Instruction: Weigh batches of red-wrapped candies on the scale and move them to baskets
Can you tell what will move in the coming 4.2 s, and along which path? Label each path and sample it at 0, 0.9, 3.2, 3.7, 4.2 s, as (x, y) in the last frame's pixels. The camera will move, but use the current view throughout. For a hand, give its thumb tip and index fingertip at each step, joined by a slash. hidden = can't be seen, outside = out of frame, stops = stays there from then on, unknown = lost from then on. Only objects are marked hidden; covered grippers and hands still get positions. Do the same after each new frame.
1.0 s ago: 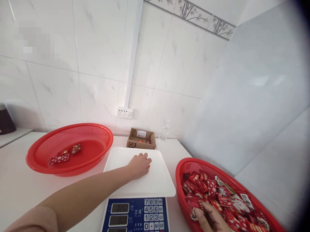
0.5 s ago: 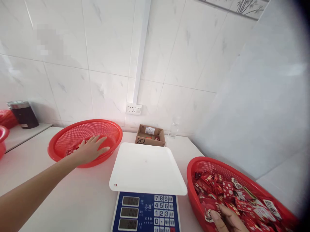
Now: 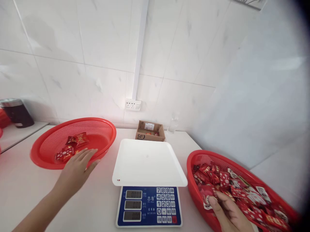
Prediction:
left hand: (98, 161)/(97, 154) (115, 178)/(117, 172) unknown

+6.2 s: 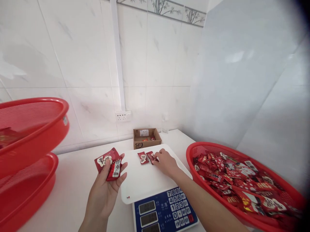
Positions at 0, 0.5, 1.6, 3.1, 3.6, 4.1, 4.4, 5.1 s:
red candy packet with white logo: (105, 161) (124, 165) (163, 156) (160, 153) stops
red candy packet with white label strip: (115, 169) (123, 175) (119, 165) (133, 161) (160, 172) (163, 168) (158, 165) (163, 174)
red and white candy packet: hidden hidden (111, 161) (116, 163) (131, 170) (143, 175) (149, 172) (153, 172)
left hand: (111, 162)/(115, 155) (129, 165)/(130, 163) (123, 165)/(121, 157) (128, 167)/(123, 165) (137, 170)/(136, 168) (146, 178)/(146, 168) (144, 178)/(138, 161) (140, 176)/(133, 159)
right hand: (153, 162)/(154, 160) (148, 156)/(145, 152) (167, 160)/(162, 154) (174, 149)/(192, 133) (162, 167)/(158, 162) (161, 168)/(157, 159) (152, 169)/(149, 158) (151, 162)/(151, 153)

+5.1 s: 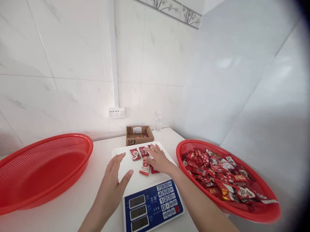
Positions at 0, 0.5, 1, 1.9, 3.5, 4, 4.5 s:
red candy packet with white logo: (135, 154) (137, 159) stops
left hand: (132, 171)/(126, 155) (132, 172)/(126, 156) (129, 169)/(124, 154) (121, 164)/(115, 151) unknown
right hand: (143, 158)/(144, 149) (134, 167)/(134, 159) (158, 136)/(152, 132) (168, 127)/(159, 123) unknown

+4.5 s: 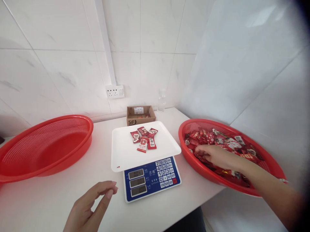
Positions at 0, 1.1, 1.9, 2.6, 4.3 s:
red candy packet with white label strip: (152, 143) (152, 143) (152, 143) (152, 143) (148, 149)
left hand: (112, 189)/(113, 187) (101, 152)/(94, 144) (142, 138)/(141, 135) (152, 147)/(148, 138) (154, 137)/(152, 133)
right hand: (203, 155)/(198, 157) (190, 161)/(188, 151) (199, 155)/(199, 143) (199, 156)/(198, 144) (199, 158)/(197, 147)

